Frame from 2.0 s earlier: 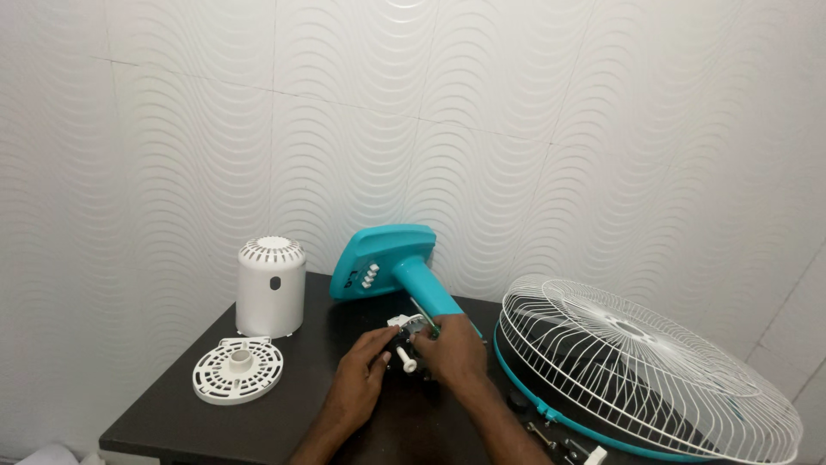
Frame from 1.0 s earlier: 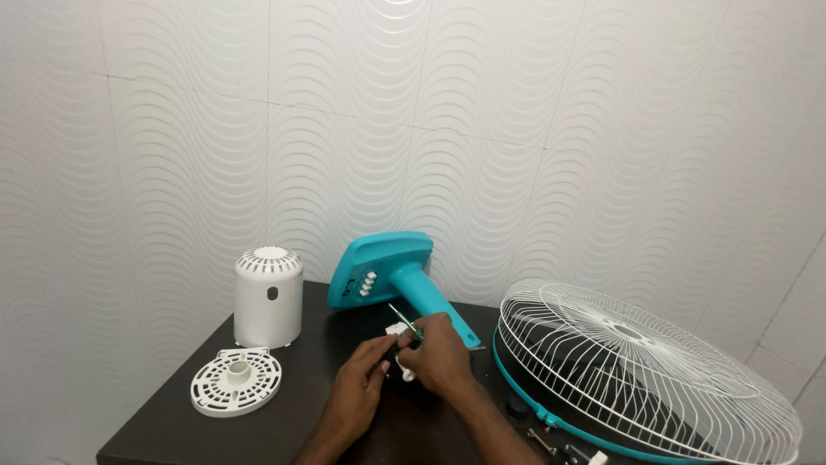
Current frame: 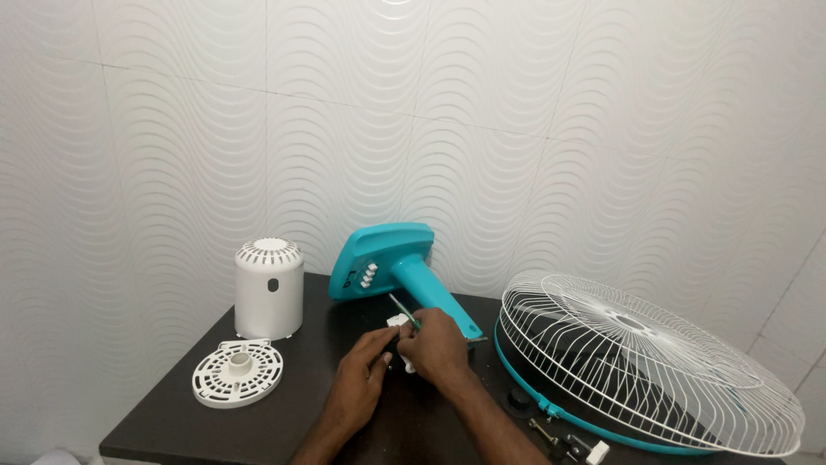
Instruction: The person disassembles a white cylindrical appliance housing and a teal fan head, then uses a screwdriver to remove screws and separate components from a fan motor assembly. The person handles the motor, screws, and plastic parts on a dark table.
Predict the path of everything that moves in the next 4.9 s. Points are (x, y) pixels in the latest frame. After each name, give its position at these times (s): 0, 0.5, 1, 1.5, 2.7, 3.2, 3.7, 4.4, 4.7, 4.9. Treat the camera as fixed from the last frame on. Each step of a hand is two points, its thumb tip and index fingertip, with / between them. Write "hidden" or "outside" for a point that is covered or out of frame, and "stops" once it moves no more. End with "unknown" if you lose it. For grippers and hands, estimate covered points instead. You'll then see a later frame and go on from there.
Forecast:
green-handled screwdriver: (409, 314) (414, 318) (423, 313) (409, 315) (411, 311) (415, 306) (436, 294) (417, 307) stops
right hand: (402, 337)/(412, 343) (403, 340)/(421, 341) (408, 337)/(415, 343) (406, 337)/(417, 341) (402, 332)/(410, 330) (405, 332)/(414, 331) (419, 319)/(422, 312) (405, 336)/(407, 331) (408, 329)/(415, 333) (407, 331)/(413, 335)

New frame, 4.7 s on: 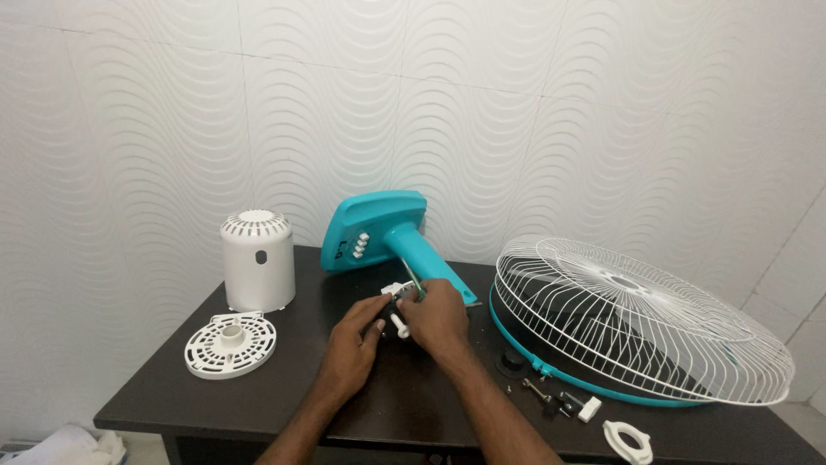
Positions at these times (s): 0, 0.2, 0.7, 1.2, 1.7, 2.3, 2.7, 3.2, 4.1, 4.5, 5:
green-handled screwdriver: (414, 279) (414, 280) (415, 280) (413, 280) (412, 282) (435, 305) (432, 339) (396, 361) (403, 356) (405, 350) (402, 357)
grey metal fan motor assembly: (400, 306) (401, 306) (402, 306) (401, 305) (401, 306) (413, 310) (420, 310) stops
left hand: (383, 323)/(390, 294) (383, 322)/(390, 294) (382, 322)/(390, 293) (383, 322)/(391, 294) (383, 321)/(391, 293) (382, 322)/(390, 293) (379, 325)/(382, 295) (377, 322)/(380, 301) (379, 335)/(379, 311) (375, 337)/(376, 317) (377, 334)/(373, 319)
right hand: (403, 302)/(411, 306) (402, 303)/(408, 307) (404, 304)/(411, 303) (403, 312)/(409, 308) (407, 300)/(412, 302) (418, 327)/(426, 326) (414, 367)/(418, 364) (386, 387)/(388, 384) (384, 385)/(389, 375) (420, 360)/(404, 362) (409, 367)/(405, 369)

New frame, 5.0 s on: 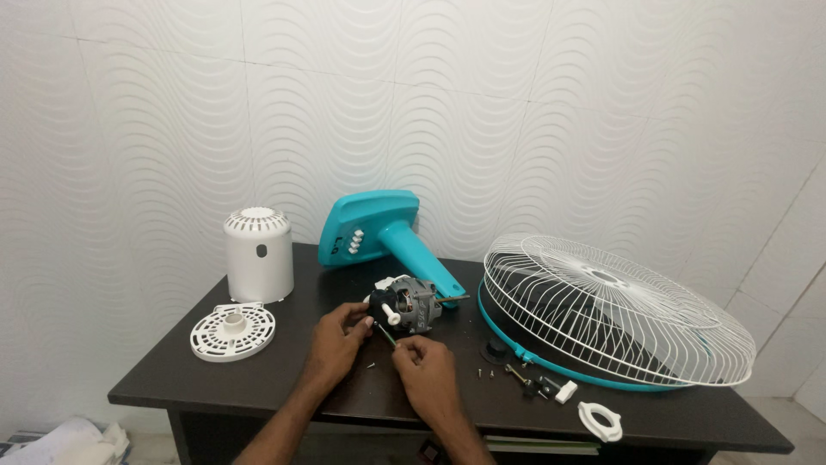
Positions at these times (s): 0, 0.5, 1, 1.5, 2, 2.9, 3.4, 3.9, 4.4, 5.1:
green-handled screwdriver: (391, 340) (400, 331) (404, 310) (405, 311) (387, 325) stops
left hand: (368, 319)/(365, 306) (370, 307)/(370, 293) (375, 304)/(373, 299) (374, 304)/(372, 296) (368, 307)/(370, 290) (370, 306)/(373, 287) (369, 306)/(374, 288) (371, 306)/(375, 292) (374, 302)/(380, 301) (374, 302)/(379, 301)
right hand: (397, 349)/(394, 351) (396, 331)/(400, 343) (403, 315)/(403, 326) (403, 310)/(405, 322) (389, 331)/(393, 341) (388, 333)/(391, 342) (385, 330)/(392, 341) (384, 326)/(383, 337) (387, 332)/(393, 343) (390, 329)/(391, 340)

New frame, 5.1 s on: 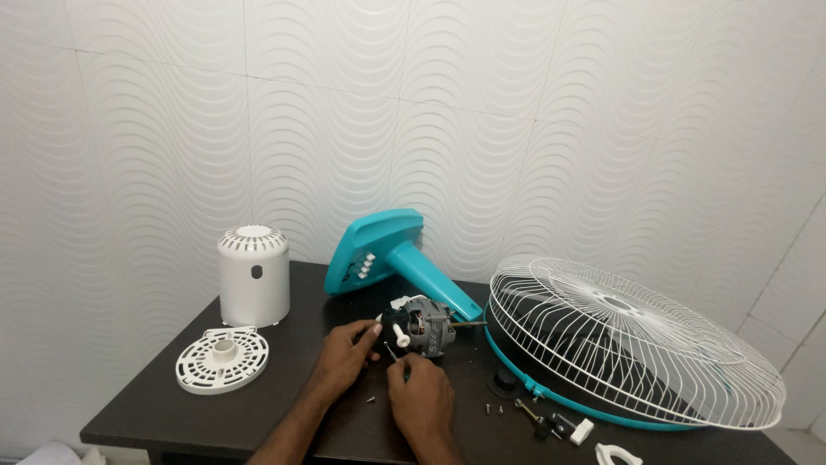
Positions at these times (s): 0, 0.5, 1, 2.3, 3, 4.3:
left hand: (378, 328)/(383, 325) (379, 330)/(384, 327) (396, 346)/(380, 326) (388, 324)/(387, 334) stops
right hand: (395, 359)/(396, 370) (391, 371)/(397, 365) (392, 358)/(391, 380) (398, 382)/(401, 374) (397, 367)/(392, 390) (393, 368)/(384, 387)

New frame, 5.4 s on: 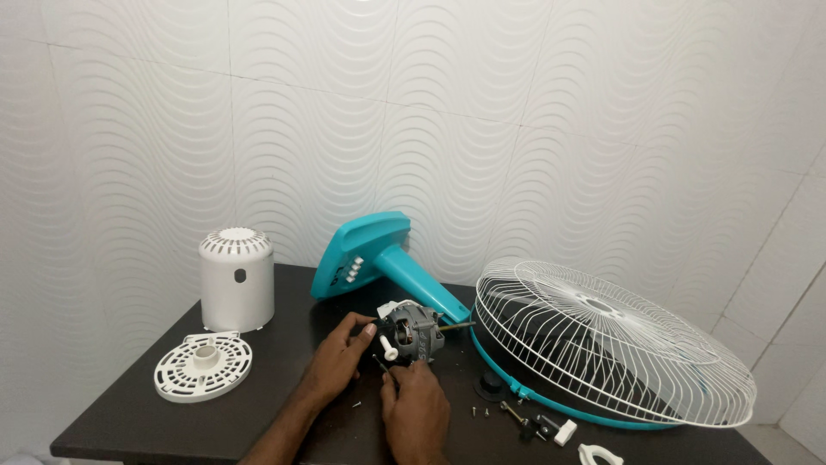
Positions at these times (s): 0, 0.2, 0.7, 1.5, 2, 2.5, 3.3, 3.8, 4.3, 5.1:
green-handled screwdriver: (386, 369) (388, 370) (388, 367) (390, 368) (395, 371) (394, 371) (401, 358) (408, 353) stops
right hand: (387, 378)/(391, 381) (387, 383)/(394, 376) (391, 366)/(384, 384) (398, 364)/(393, 388) (392, 377)/(397, 359) (396, 374)/(399, 379) (383, 368)/(398, 374) (378, 353)/(383, 366) (378, 356)/(386, 367) (377, 362)/(386, 363)

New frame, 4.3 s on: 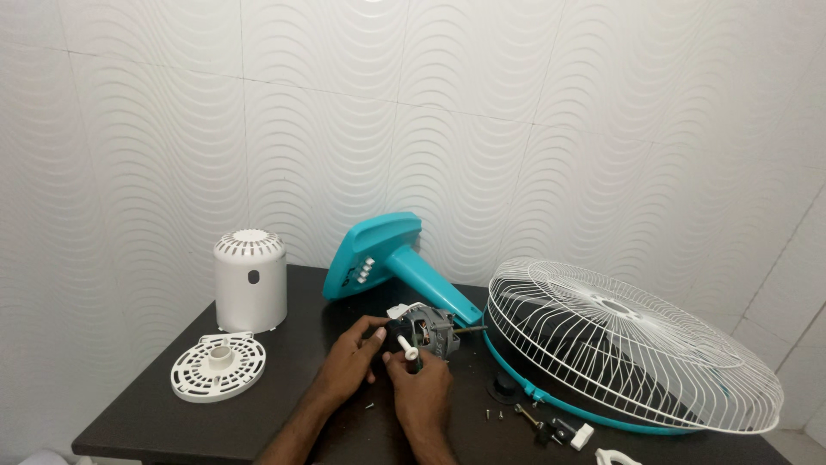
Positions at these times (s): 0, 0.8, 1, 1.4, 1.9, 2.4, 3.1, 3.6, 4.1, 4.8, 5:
green-handled screwdriver: (417, 355) (416, 358) (415, 358) (416, 359) (418, 365) (439, 384) (396, 385) (395, 387) (397, 385) (435, 354) (425, 357)
small silver screw: hidden hidden hidden hidden hidden (405, 385) (381, 409) (380, 410) (379, 409) (378, 419) hidden
left hand: (382, 330)/(390, 325) (382, 331)/(390, 327) (382, 330)/(391, 327) (382, 331)/(390, 327) (383, 338)/(377, 327) (363, 354)/(360, 345) (357, 361)/(361, 355) (357, 363)/(362, 356) (357, 363)/(363, 356) (391, 360)/(385, 347) (392, 361)/(386, 348)
right hand: (387, 359)/(395, 370) (386, 365)/(395, 366) (385, 364)/(396, 366) (387, 367)/(397, 367) (387, 374)/(395, 377) (400, 391)/(406, 400) (384, 412)/(386, 405) (382, 414)/(384, 409) (385, 416)/(388, 405) (404, 369)/(418, 343) (401, 368)/(414, 346)

